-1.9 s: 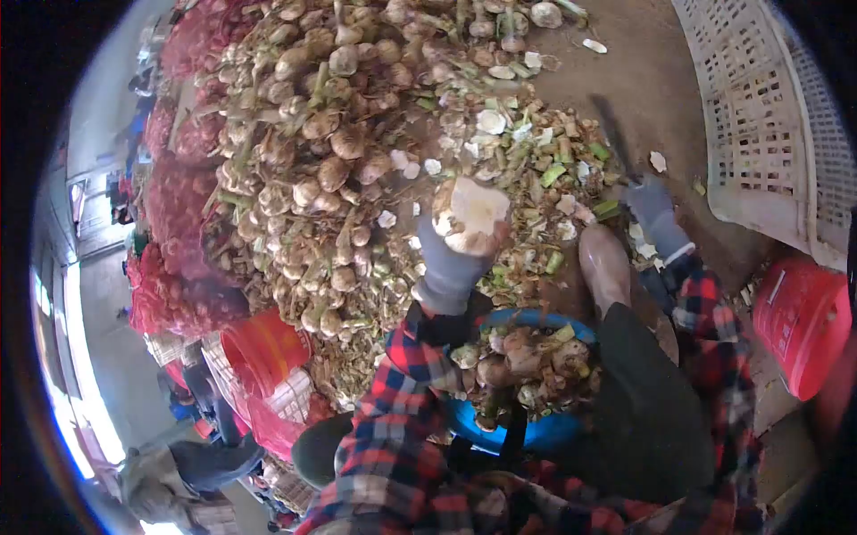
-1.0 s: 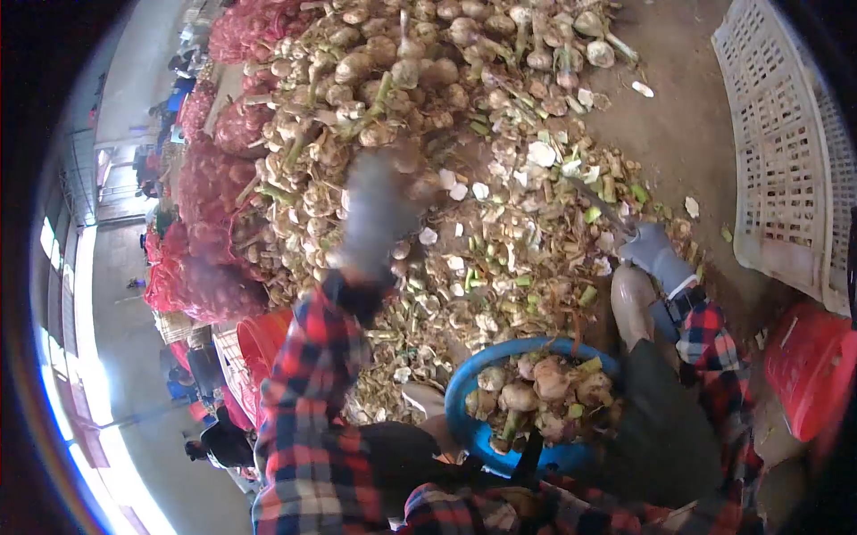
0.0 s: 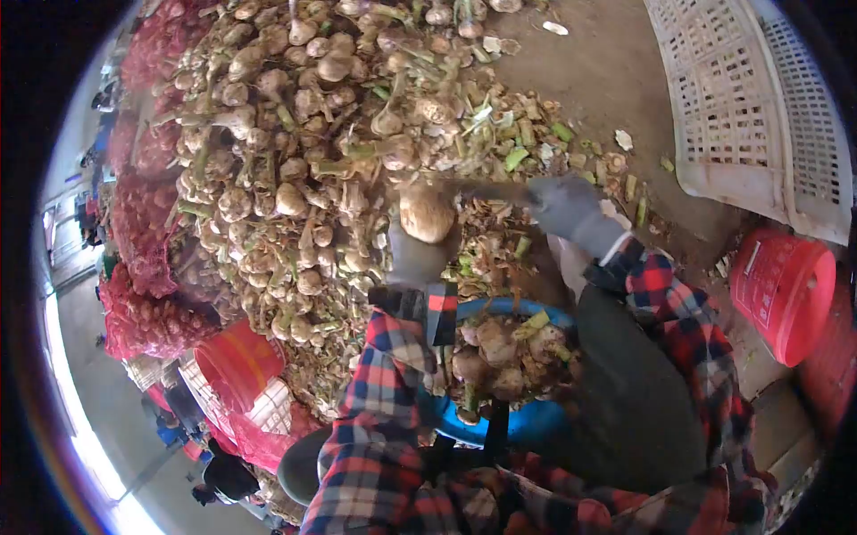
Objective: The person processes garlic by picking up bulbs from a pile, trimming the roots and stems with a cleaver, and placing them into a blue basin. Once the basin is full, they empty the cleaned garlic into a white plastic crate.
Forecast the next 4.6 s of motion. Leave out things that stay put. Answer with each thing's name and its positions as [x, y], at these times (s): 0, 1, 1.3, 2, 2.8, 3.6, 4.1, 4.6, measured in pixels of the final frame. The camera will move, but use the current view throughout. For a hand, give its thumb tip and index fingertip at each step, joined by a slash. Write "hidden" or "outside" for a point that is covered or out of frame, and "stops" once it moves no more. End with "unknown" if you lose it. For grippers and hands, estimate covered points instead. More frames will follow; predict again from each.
steel cleaver: [489, 191] [560, 152] [550, 167] [537, 168] [558, 155] [438, 204] [488, 171] [498, 107]
garlic bulb: [426, 211] [497, 369] [507, 378] [507, 378] hidden hidden hidden hidden
garlic bulb: [387, 123] [387, 123] [383, 129] [439, 203] [473, 360] hidden hidden hidden
garlic bulb: hidden hidden hidden hidden hidden [419, 193] [435, 222] [485, 199]
left hand: [432, 220]/[437, 200] [462, 289]/[480, 268] [397, 145]/[378, 142] [432, 188]/[438, 175] [469, 293]/[476, 270] [441, 225]/[446, 210] [473, 237]/[468, 222] [464, 209]/[465, 194]
right hand: [537, 204]/[538, 194] [575, 172]/[584, 157] [568, 194]/[575, 177] [570, 187]/[565, 175] [576, 180]/[580, 169] [499, 214]/[495, 203] [535, 197]/[533, 189] [497, 180]/[492, 175]

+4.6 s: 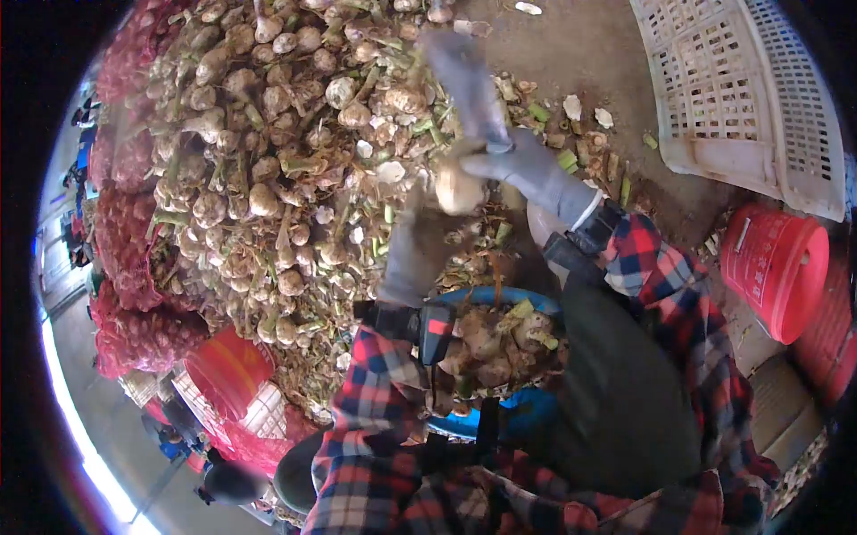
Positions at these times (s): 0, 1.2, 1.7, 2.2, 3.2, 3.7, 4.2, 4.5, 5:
steel cleaver: [466, 87] [502, 151] [408, 220] [511, 142] [416, 178] [422, 223] [433, 205] [477, 159] [511, 131]
garlic bulb: hidden [397, 199] [413, 193] [460, 333] hidden hidden hidden hidden hidden
large garlic bulb: hidden hidden hidden hidden [447, 240] [410, 190] [428, 184] [416, 196] [464, 364]
left hand: [436, 197]/[437, 181] [380, 180]/[394, 176] [446, 212]/[437, 198] [454, 293]/[466, 265] [442, 214]/[452, 201] [444, 203]/[437, 185] [468, 209]/[465, 195] [453, 204]/[451, 190] [465, 281]/[488, 269]
right hand: [468, 163]/[463, 159] [527, 167]/[533, 161] [475, 213]/[468, 197] [530, 166]/[534, 152] [495, 177]/[489, 163] [491, 209]/[486, 195] [494, 195]/[487, 184] [532, 166]/[528, 157] [555, 162]/[556, 147]

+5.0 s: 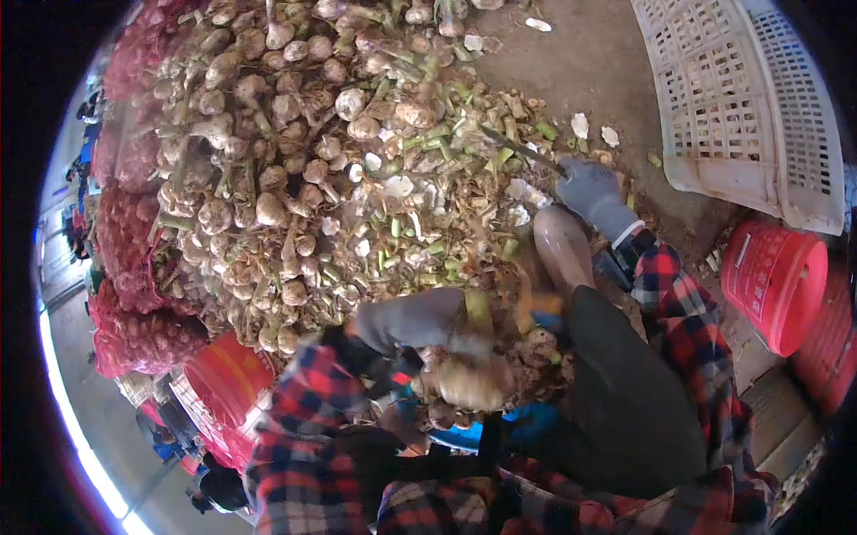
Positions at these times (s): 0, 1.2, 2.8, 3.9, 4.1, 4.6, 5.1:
steel cleaver: [520, 148] [449, 206] [509, 161] [529, 160] [529, 162] [522, 170] [421, 214]
garlic bulb: [415, 114] [426, 184] hidden hidden hidden hidden hidden
garlic bulb: [363, 128] [363, 128] [444, 218] [410, 245] [501, 384] hidden hidden
small garlic bulb: [328, 147] [328, 147] [328, 147] [328, 147] [328, 147] [342, 167] [411, 204]
left hand: [476, 299]/[498, 287] [465, 196]/[456, 182] [441, 191]/[451, 189] [450, 261]/[446, 236] [413, 254]/[402, 219] [355, 187]/[348, 169] [444, 227]/[444, 216]
right hand: [563, 181]/[563, 165] [513, 209]/[510, 193] [535, 176]/[536, 171] [548, 184]/[553, 176] [550, 180]/[553, 165] [534, 190]/[538, 177] [485, 212]/[486, 205]

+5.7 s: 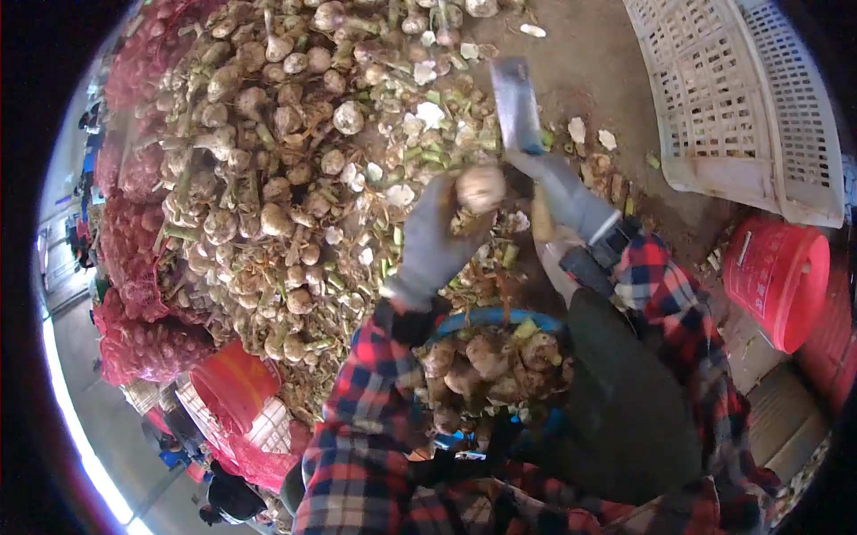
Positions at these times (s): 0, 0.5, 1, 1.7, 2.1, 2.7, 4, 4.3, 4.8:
steel cleaver: [516, 104] [448, 173] [525, 184] [540, 176] [513, 163] [502, 190] [376, 272] [399, 250] [400, 271]
small garlic bulb: [479, 189] [470, 217] hidden hidden hidden hidden hidden hidden hidden
white garlic bulb: [348, 118] [348, 118] [348, 118] [340, 130] [167, 344] hidden hidden hidden hidden
garlic bulb: hidden hidden hidden hidden hidden [286, 290] [384, 271] [381, 277] [394, 282]
left hand: [486, 215]/[466, 177] [470, 220]/[476, 206] [355, 154]/[335, 148] [363, 164]/[350, 132] [178, 346]/[164, 330] [307, 294]/[300, 292] [406, 282]/[402, 261] [403, 296]/[399, 277] [416, 303]/[423, 289]
right hand: [513, 155]/[508, 161] [502, 198]/[492, 177] [537, 201]/[549, 188] [530, 203]/[547, 187] [538, 203]/[551, 187] [513, 205]/[524, 181] [429, 261]/[424, 245] [456, 248]/[453, 235] [451, 254]/[441, 241]

